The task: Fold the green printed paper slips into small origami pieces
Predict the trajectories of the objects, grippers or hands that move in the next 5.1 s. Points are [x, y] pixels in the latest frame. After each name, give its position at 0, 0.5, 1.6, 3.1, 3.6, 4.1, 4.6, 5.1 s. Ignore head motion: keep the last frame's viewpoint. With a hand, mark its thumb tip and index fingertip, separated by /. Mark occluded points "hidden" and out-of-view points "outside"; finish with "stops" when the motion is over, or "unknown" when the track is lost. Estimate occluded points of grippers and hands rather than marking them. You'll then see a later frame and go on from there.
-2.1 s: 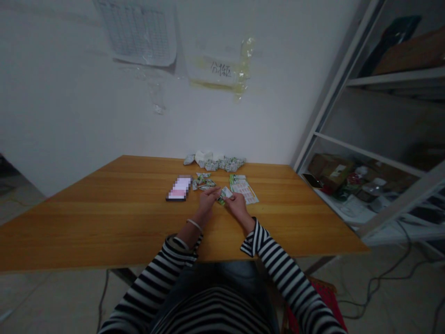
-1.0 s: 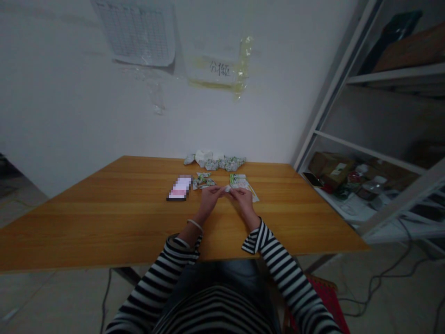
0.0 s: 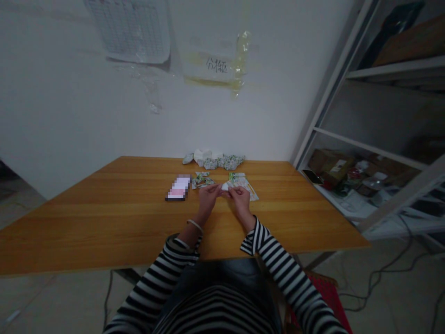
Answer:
folded green printed paper slip: [225, 187] [229, 189] [224, 199] [223, 196] [223, 191] [224, 192] stops
right hand: [229, 187]/[232, 190] [226, 189]/[229, 185] [223, 196]/[222, 194] [225, 193]/[223, 189] [227, 190]/[225, 196] [227, 190]/[222, 198] [227, 191]/[222, 193] [224, 195]/[223, 189]

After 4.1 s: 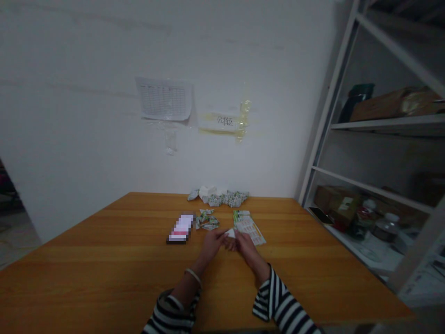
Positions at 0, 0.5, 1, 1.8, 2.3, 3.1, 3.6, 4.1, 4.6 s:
left hand: [230, 234]/[231, 237] [229, 233]/[229, 233] [230, 233]/[230, 230] [234, 233]/[236, 233] [228, 235]/[231, 233] [232, 239]/[232, 228] [232, 239]/[232, 227] [234, 240]/[234, 229] [232, 238]/[232, 231]
right hand: [234, 231]/[228, 241] [233, 232]/[228, 234] [231, 237]/[230, 229] [234, 232]/[232, 226] [230, 233]/[227, 231] [234, 241]/[231, 225] [235, 240]/[232, 224] [234, 235]/[233, 227] [235, 237]/[234, 231]

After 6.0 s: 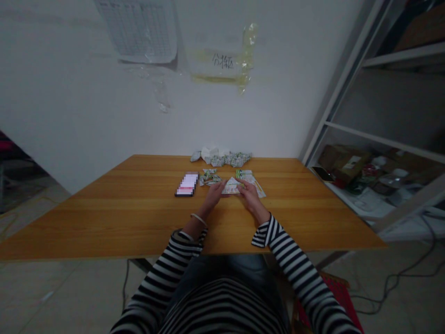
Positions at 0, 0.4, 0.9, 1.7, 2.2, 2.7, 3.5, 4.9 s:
folded green printed paper slip: [232, 186] [233, 186] [231, 187] [232, 192] [235, 195] [237, 193] [234, 187] [233, 187]
left hand: [228, 181]/[231, 182] [227, 182]/[230, 179] [231, 189]/[229, 183] [230, 190]/[232, 193] [237, 191]/[239, 196] [238, 193]/[240, 192] [232, 189]/[235, 184] [233, 187]/[233, 182]
right hand: [236, 187]/[235, 179] [240, 185]/[240, 176] [233, 190]/[233, 183] [233, 190]/[233, 193] [238, 187]/[239, 190] [238, 185]/[238, 188] stops

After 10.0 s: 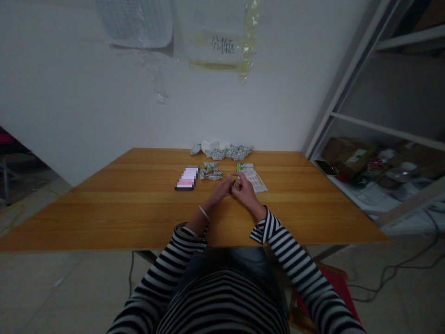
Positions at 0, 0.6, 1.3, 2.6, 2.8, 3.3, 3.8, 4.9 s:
right hand: [231, 188]/[232, 176] [232, 184]/[230, 183] [236, 178]/[240, 179] [237, 182]/[233, 181] [237, 179]/[236, 181] [231, 181]/[231, 178] [231, 183]/[228, 182] [234, 182]/[233, 179]

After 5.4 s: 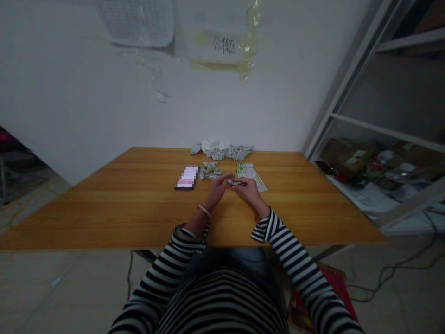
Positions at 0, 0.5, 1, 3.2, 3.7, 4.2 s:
flat green printed paper slip: [252, 178] [252, 178] [252, 178] [250, 179] [253, 177] [234, 182]
right hand: [231, 186]/[231, 180] [232, 186]/[233, 183] [232, 183]/[235, 181] [253, 183]/[259, 175] [259, 178]/[259, 178] [240, 184]/[239, 178]

